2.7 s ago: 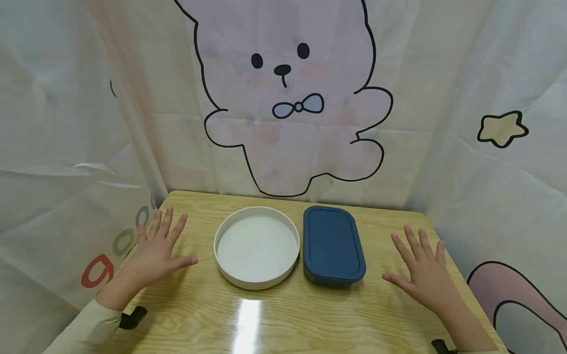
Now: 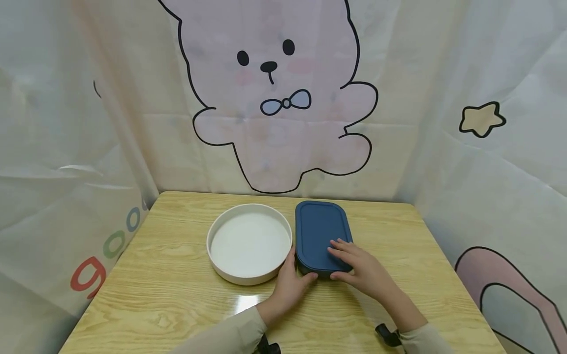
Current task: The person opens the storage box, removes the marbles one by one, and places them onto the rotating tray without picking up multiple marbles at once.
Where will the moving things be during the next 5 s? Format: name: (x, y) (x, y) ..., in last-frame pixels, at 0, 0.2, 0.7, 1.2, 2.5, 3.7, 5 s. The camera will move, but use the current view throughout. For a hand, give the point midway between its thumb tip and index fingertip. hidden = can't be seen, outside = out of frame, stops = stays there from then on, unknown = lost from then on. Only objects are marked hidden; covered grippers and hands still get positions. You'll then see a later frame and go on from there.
dark blue box lid: (323, 236) (324, 236) (325, 234) (326, 233) (354, 205) (391, 235) (372, 252)
right hand: (334, 265) (334, 267) (334, 270) (335, 266) (386, 227) (430, 258) (422, 284)

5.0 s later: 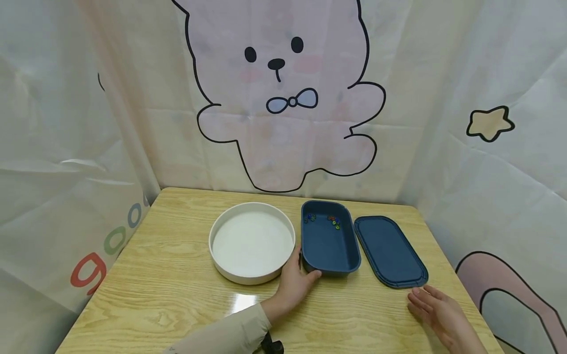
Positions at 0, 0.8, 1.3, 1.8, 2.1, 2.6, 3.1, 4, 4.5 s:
amber marble: hidden hidden hidden hidden hidden hidden hidden (308, 208) (281, 186)
left hand: (316, 258) (317, 239) (272, 227) (229, 233) (221, 242) (219, 248) (220, 250) unknown
right hand: (426, 288) (416, 250) (386, 221) (352, 193) (335, 189) (316, 201) (310, 218) (312, 208) (286, 185)

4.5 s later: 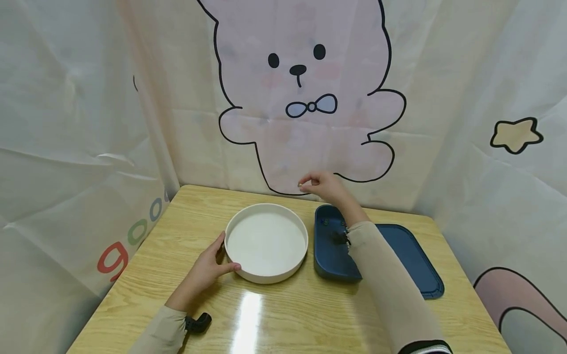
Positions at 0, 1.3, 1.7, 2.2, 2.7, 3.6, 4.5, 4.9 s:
amber marble: (300, 187) (258, 223) (259, 236) stops
blue marble: hidden hidden hidden hidden hidden hidden (310, 188) (288, 186)
right hand: (302, 187) (264, 221) (278, 202) (318, 198) (328, 214) (326, 221) (313, 190) (292, 188)

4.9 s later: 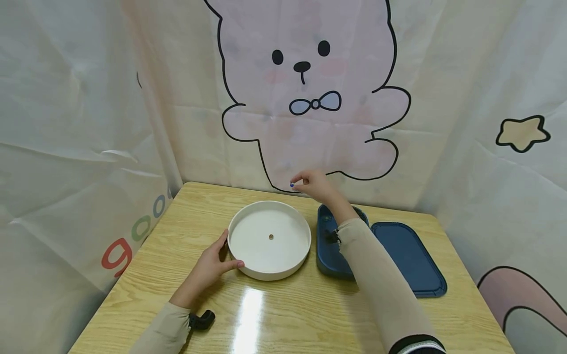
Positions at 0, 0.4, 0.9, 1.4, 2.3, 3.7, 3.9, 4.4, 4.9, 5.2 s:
blue marble: (292, 184) (271, 195) (263, 213) (260, 219) (261, 242) stops
pale green marble: hidden hidden hidden hidden hidden hidden (327, 221) (326, 215) (318, 198) (304, 191)
right hand: (295, 186) (275, 196) (269, 214) (266, 221) (294, 196) (329, 219) (329, 221) (328, 213) (320, 198) (304, 192)

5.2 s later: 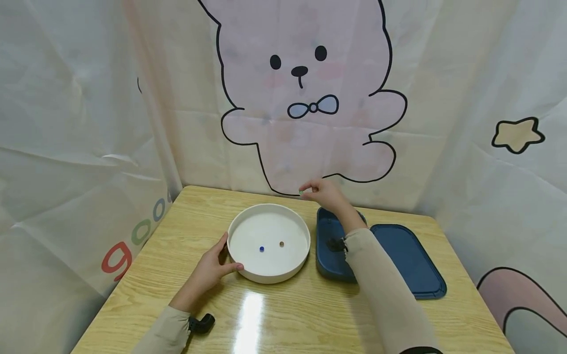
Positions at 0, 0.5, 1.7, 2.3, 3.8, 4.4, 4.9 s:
pale green marble: (301, 194) (279, 200) (277, 237) stops
olive green marble: hidden hidden hidden hidden (331, 224) (329, 211) (308, 192)
right hand: (303, 194) (280, 201) (270, 213) (310, 203) (333, 222) (332, 212) (309, 193)

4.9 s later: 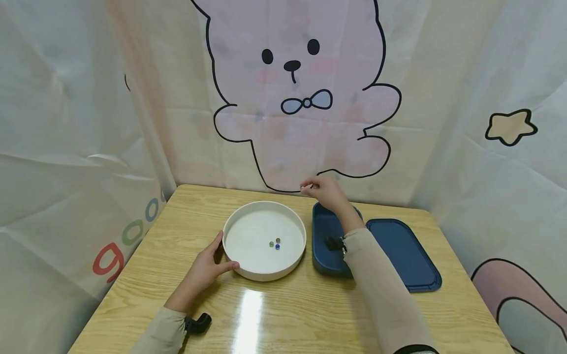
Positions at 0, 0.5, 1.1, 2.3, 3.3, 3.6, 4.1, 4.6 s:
olive green marble: (302, 189) (274, 195) (264, 216) (274, 240) stops
right hand: (304, 190) (275, 197) (266, 216) (324, 197) (350, 214) (349, 218) (348, 224) (348, 225)

